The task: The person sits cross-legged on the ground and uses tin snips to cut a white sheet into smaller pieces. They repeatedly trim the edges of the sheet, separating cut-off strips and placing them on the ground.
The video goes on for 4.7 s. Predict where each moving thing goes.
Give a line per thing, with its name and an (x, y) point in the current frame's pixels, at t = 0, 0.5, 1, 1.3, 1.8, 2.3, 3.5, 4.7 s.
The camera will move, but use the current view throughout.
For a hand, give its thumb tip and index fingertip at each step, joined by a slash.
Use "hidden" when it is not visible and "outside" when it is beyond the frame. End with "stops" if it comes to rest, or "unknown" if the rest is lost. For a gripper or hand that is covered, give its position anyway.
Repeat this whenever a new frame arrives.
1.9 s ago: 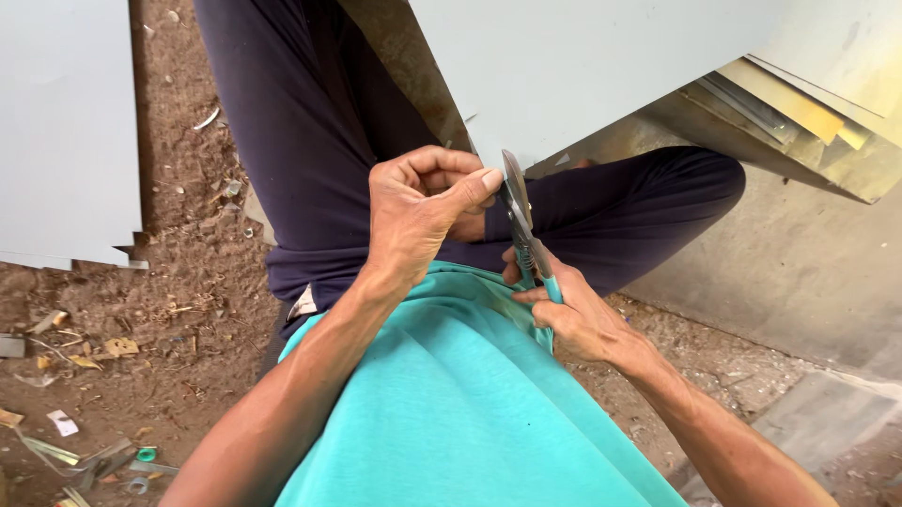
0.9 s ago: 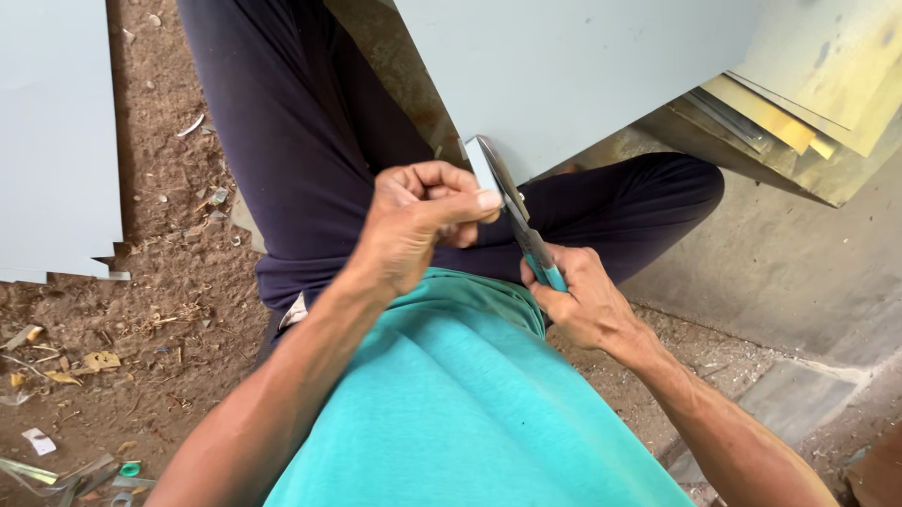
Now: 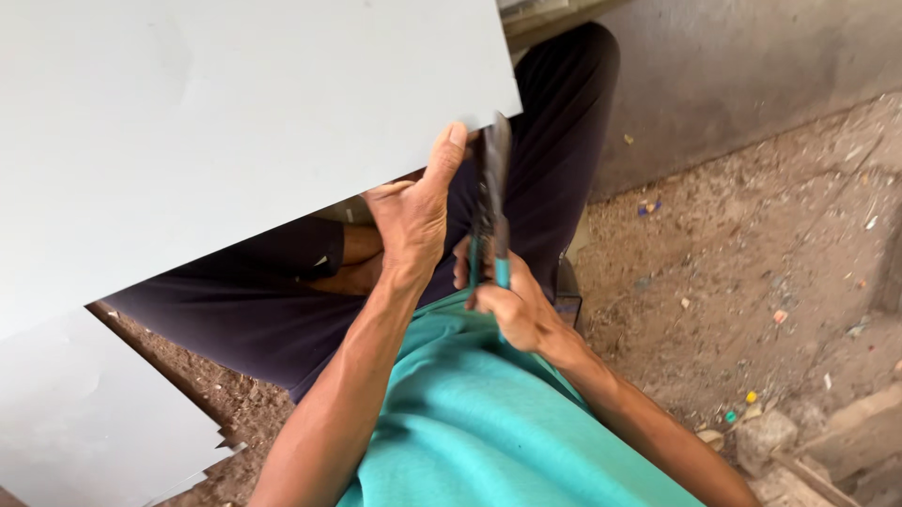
tin snips with teal handles: (493, 204) (492, 188) (492, 243) (478, 210) (483, 204) (519, 256) (467, 231) (369, 289)
white metal sheet: (225, 106) (248, 109) (218, 124) (227, 133) (227, 139) (244, 152) (226, 174) outside
left hand: (459, 134)/(449, 128) (467, 132)/(459, 140) (419, 147)/(399, 134) (438, 153)/(420, 151) (437, 163)/(424, 154) (395, 233)/(368, 197) (339, 261)/(318, 241) outside
right hand: (483, 296)/(460, 263) (484, 279)/(471, 262) (502, 321)/(473, 281) (490, 301)/(463, 259) (499, 289)/(493, 287) (547, 330)/(516, 303) (546, 283)/(507, 265) (446, 347)/(442, 339)

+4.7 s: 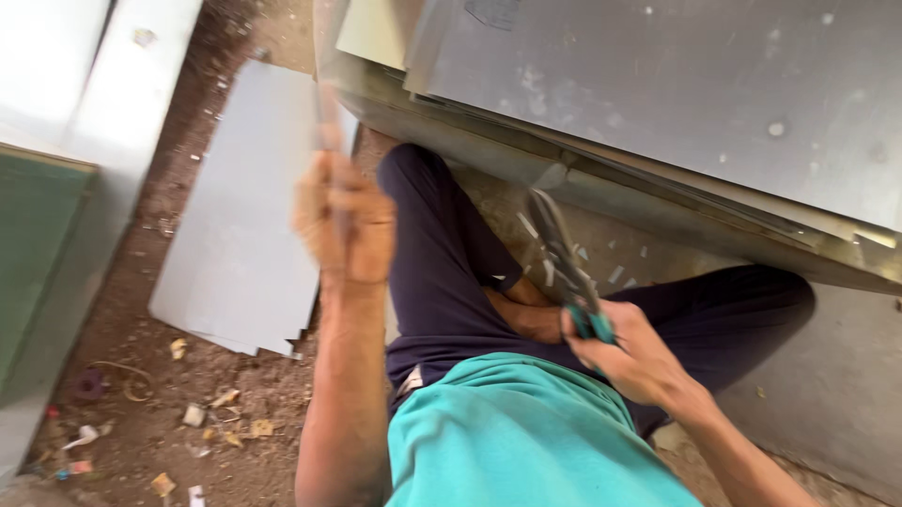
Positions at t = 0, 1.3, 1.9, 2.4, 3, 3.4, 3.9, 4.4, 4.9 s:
tin snips with teal handles: (567, 268) (578, 286) (535, 258) (539, 248) (599, 321) (587, 281) (598, 277) (610, 312) (655, 301)
white metal sheet: (330, 141) (291, 179) stops
gray metal sheet with AM/NS INDIA print: (669, 92) (666, 67) (639, 97) (616, 106) (632, 136) (668, 167) (692, 190) (656, 169) (585, 138)
left hand: (325, 157)/(355, 111) (458, 127)/(431, 111) (441, 204)/(438, 200) (430, 206)/(400, 206) (584, 186)/(569, 231) (556, 182)/(560, 188) (601, 209)/(597, 211) (616, 129)/(612, 163) (692, 230)/(691, 230)
right hand: (577, 347)/(575, 341) (567, 350)/(561, 343) (576, 319)/(547, 298) (590, 286)/(592, 284) (595, 377)/(590, 382) (577, 350)/(563, 325) (574, 332)/(568, 321) (590, 365)/(577, 347) (613, 345)/(608, 330)

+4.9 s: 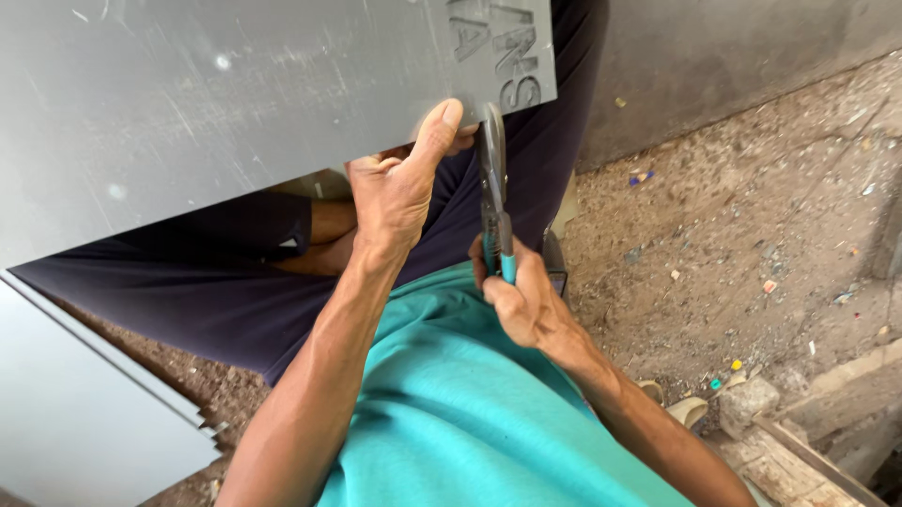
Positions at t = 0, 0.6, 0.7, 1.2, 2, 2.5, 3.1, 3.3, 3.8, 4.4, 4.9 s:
tin snips with teal handles: (495, 197) (468, 250) (490, 268) (372, 256) (353, 266) (398, 251) (491, 206) (487, 187) (482, 181) (464, 198) (461, 205)
gray metal sheet with AM/NS INDIA print: (247, 99) (186, 115) (220, 137) (201, 157) (200, 171) (171, 168) (185, 121) (216, 111) (212, 126) (175, 131) (150, 144)
left hand: (452, 117)/(455, 106) (297, 145)/(292, 140) (212, 187)/(213, 187) (247, 282)/(247, 276) (259, 297)/(265, 297) (157, 279)/(194, 246) (449, 129)/(434, 111) (469, 124)/(453, 113) (469, 121)/(454, 111) (410, 142)/(403, 142) (389, 156)/(371, 150)
right hand: (493, 288)/(480, 267) (496, 323)/(469, 293) (517, 330)/(483, 299) (440, 325)/(389, 280) (416, 322)/(398, 305) (455, 307)/(454, 298) (480, 302)/(453, 258) (470, 287)/(450, 248) (473, 275)/(458, 268) (478, 293)/(453, 246) (480, 297)/(454, 267)

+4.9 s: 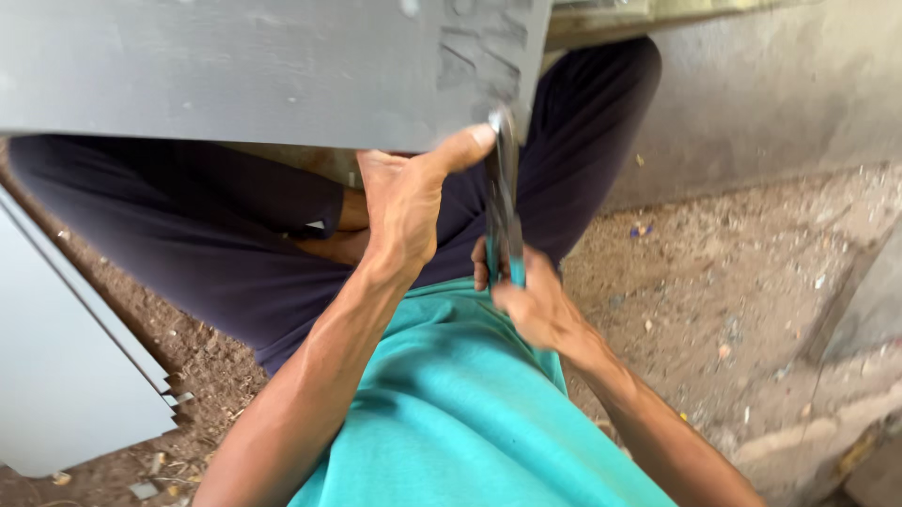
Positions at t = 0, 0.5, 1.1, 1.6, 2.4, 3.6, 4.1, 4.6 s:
tin snips with teal handles: (503, 204) (479, 218) (486, 200) (505, 207) (384, 258) (475, 202) (482, 202) (484, 204)
gray metal sheet with AM/NS INDIA print: (268, 68) (301, 102) (281, 91) outside (308, 69) (265, 127) (279, 130) (164, 123)
left hand: (479, 135)/(461, 126) (371, 210)/(345, 174) (360, 220)/(344, 185) (348, 207)/(355, 154) (263, 255)/(251, 221) (416, 151)/(423, 141) (414, 154)/(419, 143) (381, 128)/(377, 131)
right hand: (504, 294)/(482, 262) (538, 281)/(501, 253) (565, 239)/(559, 242) (548, 273)/(545, 268) (431, 332)/(415, 311) (471, 299)/(453, 241) (470, 278)/(471, 279) (488, 275)/(486, 273)

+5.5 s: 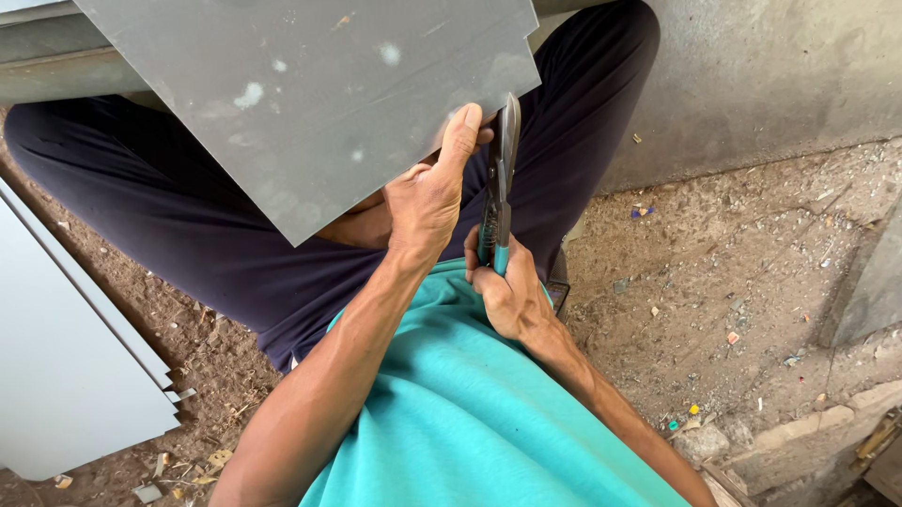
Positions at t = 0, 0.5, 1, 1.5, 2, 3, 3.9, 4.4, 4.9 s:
tin snips with teal handles: (500, 186) (489, 206) (384, 259) (406, 242) (454, 259) (384, 278) (325, 305) (280, 354) (305, 309)
gray metal sheet with AM/NS INDIA print: (324, 85) (375, 66) (298, 65) (307, 40) (367, 38) (403, 34) (39, 129) (54, 339) (7, 339)
left hand: (471, 123)/(472, 107) (432, 112)/(433, 103) (256, 298)/(196, 246) (279, 299)/(241, 246) (137, 251)/(124, 220) (260, 299)/(230, 312) (85, 445)/(89, 404) outside outside
right hand: (482, 275)/(473, 258) (472, 290)/(453, 266) (456, 321)/(416, 292) (472, 288)/(470, 278) (504, 327)/(478, 300) (438, 334)/(436, 326) (389, 362)/(376, 356) (340, 380)/(332, 378) (363, 357)/(358, 353)

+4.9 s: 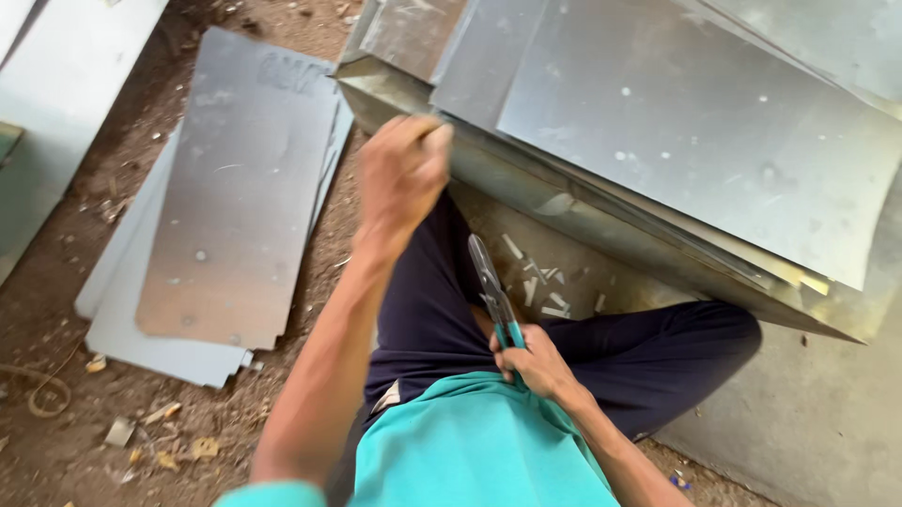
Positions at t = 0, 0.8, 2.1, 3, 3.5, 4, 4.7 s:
tin snips with teal handles: (496, 299) (583, 300) (605, 360) (601, 296) (652, 347) (660, 323) (598, 329)
plain gray metal sheet: (698, 127) (725, 175) (664, 200) (668, 233) (570, 167) (567, 166) (610, 203)
left hand: (442, 135)/(431, 139) (520, 225)/(526, 212) (664, 234)/(653, 265) (611, 192)/(606, 198) (669, 243)/(654, 257) (696, 252)/(692, 254) (587, 242)/(574, 207)
right hand: (504, 357)/(496, 354) (606, 365)/(584, 341) (607, 405)/(599, 403) (598, 347)/(594, 346) (621, 394)/(617, 365) (632, 366)/(624, 361) (613, 389)/(583, 346)

